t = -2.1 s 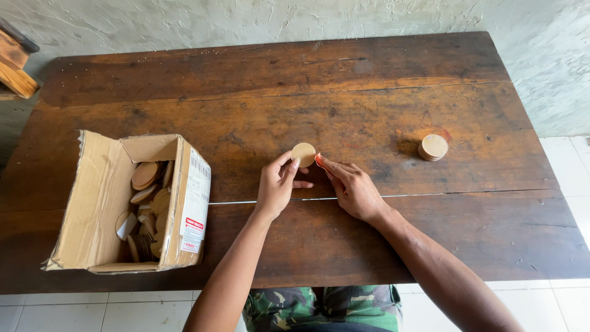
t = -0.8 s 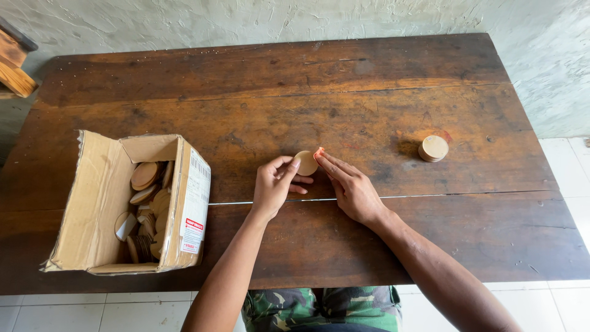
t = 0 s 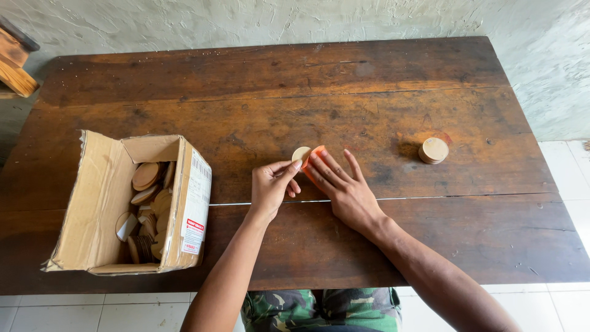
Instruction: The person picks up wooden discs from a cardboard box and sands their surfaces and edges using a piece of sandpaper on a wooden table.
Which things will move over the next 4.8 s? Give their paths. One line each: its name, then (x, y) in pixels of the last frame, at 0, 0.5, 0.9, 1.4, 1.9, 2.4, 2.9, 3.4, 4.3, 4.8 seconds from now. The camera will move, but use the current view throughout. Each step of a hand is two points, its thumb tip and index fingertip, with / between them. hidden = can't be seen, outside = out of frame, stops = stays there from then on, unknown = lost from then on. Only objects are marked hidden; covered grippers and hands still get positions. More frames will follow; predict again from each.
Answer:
orange sandpaper piece: (314, 161) (308, 169) (307, 170) (317, 160) (310, 167) (314, 162) (316, 161) (306, 173) (319, 158) (310, 171)
right hand: (326, 183)/(306, 165) (322, 192)/(299, 178) (320, 194)/(297, 182) (329, 186)/(306, 167) (325, 189)/(303, 170) (325, 190)/(301, 171) (328, 186)/(308, 164) (320, 194)/(297, 179) (330, 184)/(309, 163) (322, 191)/(303, 174)

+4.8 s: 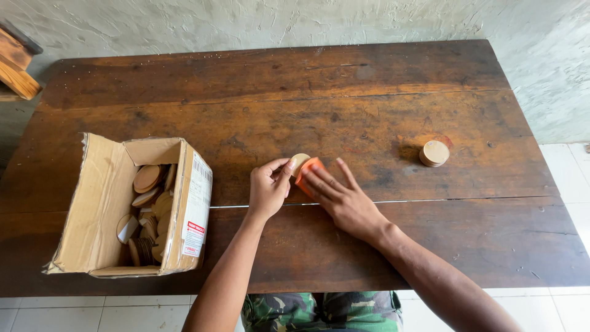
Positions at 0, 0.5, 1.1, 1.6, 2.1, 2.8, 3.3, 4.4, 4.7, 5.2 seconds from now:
round wooden disc: (301, 164) (300, 165) (298, 168) (303, 168) (298, 179) (299, 181) hidden (297, 169) (300, 167) (300, 164)
left hand: (293, 162)/(298, 163) (293, 162)/(298, 163) (294, 164)/(301, 167) (295, 164)/(300, 168) (296, 169)/(300, 173) (295, 171)/(300, 180) (295, 171)/(298, 184) (292, 169)/(297, 173) stops
right hand: (323, 194)/(303, 177) (317, 201)/(297, 187) (325, 194)/(303, 175) (317, 202)/(297, 189) (321, 197)/(302, 182) (324, 195)/(306, 179) (319, 202)/(301, 190) (320, 202)/(301, 189) (323, 198)/(301, 184) (324, 197)/(299, 182)

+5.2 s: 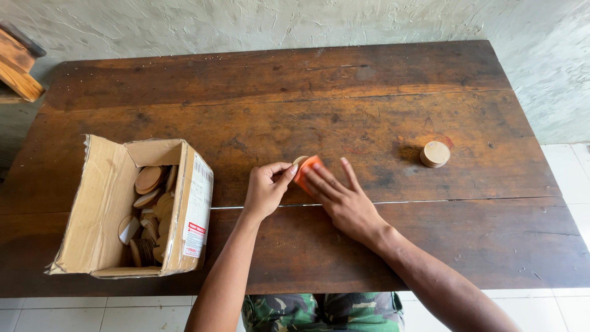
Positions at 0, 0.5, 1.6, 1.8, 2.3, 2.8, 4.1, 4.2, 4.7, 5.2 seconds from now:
round wooden disc: (301, 165) (303, 163) (303, 163) (305, 161) (304, 165) (305, 163) (301, 173) (301, 174) (300, 177) (299, 180)
orange sandpaper piece: (310, 172) (321, 163) (320, 164) (306, 177) (319, 165) (313, 172) (316, 166) (308, 176) (308, 177) (314, 170)
right hand: (324, 198)/(299, 183) (328, 189)/(312, 167) (328, 191)/(311, 170) (321, 200)/(299, 184) (326, 193)/(307, 173) (326, 195)/(307, 175) (328, 192)/(307, 173) (324, 198)/(305, 182) (321, 200)/(303, 187) (324, 195)/(307, 177)

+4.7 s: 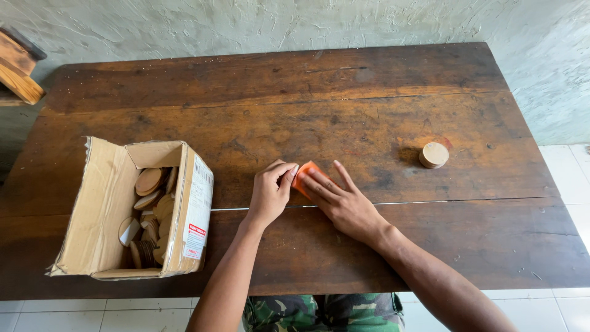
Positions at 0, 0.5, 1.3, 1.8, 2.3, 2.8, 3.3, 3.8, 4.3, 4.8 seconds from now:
round wooden disc: (299, 177) (299, 180) (303, 166) (302, 165) (302, 162) (303, 161) (302, 163) (302, 163) (303, 162) (302, 176)
orange sandpaper piece: (307, 177) (313, 171) (305, 180) (320, 161) (311, 172) (308, 177) (318, 164) (315, 168) (309, 175) (317, 167)
right hand: (321, 200)/(302, 188) (324, 195)/(306, 177) (319, 202)/(301, 187) (328, 191)/(309, 172) (325, 196)/(307, 178) (322, 202)/(301, 186) (326, 194)/(307, 175) (329, 192)/(310, 172) (324, 201)/(303, 185) (328, 195)/(307, 176)

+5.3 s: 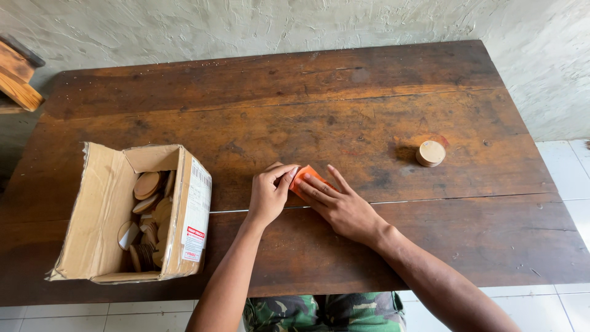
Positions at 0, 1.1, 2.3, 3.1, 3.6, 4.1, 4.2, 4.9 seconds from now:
round wooden disc: hidden (296, 167) (291, 159) (318, 183) (361, 156) (435, 149) (434, 151) (430, 153)
orange sandpaper piece: (306, 182) (308, 172) (332, 154) (325, 174) (332, 179) stops
left hand: (294, 168)/(301, 169) (291, 167)/(293, 163) (284, 161)/(283, 157) (313, 184)/(315, 178) (291, 170)/(294, 167) (291, 167)/(294, 167) stops
right hand: (318, 204)/(301, 190) (324, 200)/(300, 185) (343, 188)/(317, 162) (314, 198)/(317, 167) (353, 171)/(361, 139) (425, 155)/(445, 137) (425, 157)/(444, 138) (406, 155)/(431, 130)

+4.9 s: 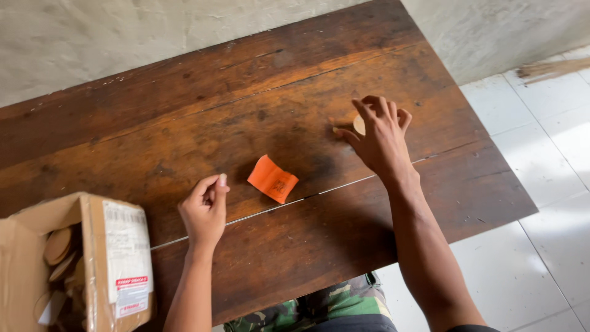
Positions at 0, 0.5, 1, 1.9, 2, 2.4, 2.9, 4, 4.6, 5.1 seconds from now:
orange sandpaper piece: (273, 179) (264, 180) (265, 175) (276, 172) (275, 172) (275, 172) (275, 172) (267, 171) (288, 160) (289, 162)
round wooden disc: hidden hidden hidden hidden hidden hidden (27, 325) (233, 213) (258, 186) (263, 181)
left hand: (218, 180)/(221, 179) (228, 182)/(231, 182) (225, 189)/(226, 183) outside outside outside (31, 323)/outside (235, 216)/(228, 198) (254, 187)/(245, 170) (263, 190)/(255, 174)
right hand: (339, 137)/(358, 105) (267, 222)/(261, 186) (263, 199)/(262, 189) (270, 189)/(269, 185) (269, 189)/(268, 184) (268, 188)/(269, 184) (269, 188)/(269, 184) (265, 186)/(269, 181) (277, 171)/(289, 162) (269, 180)/(282, 171)

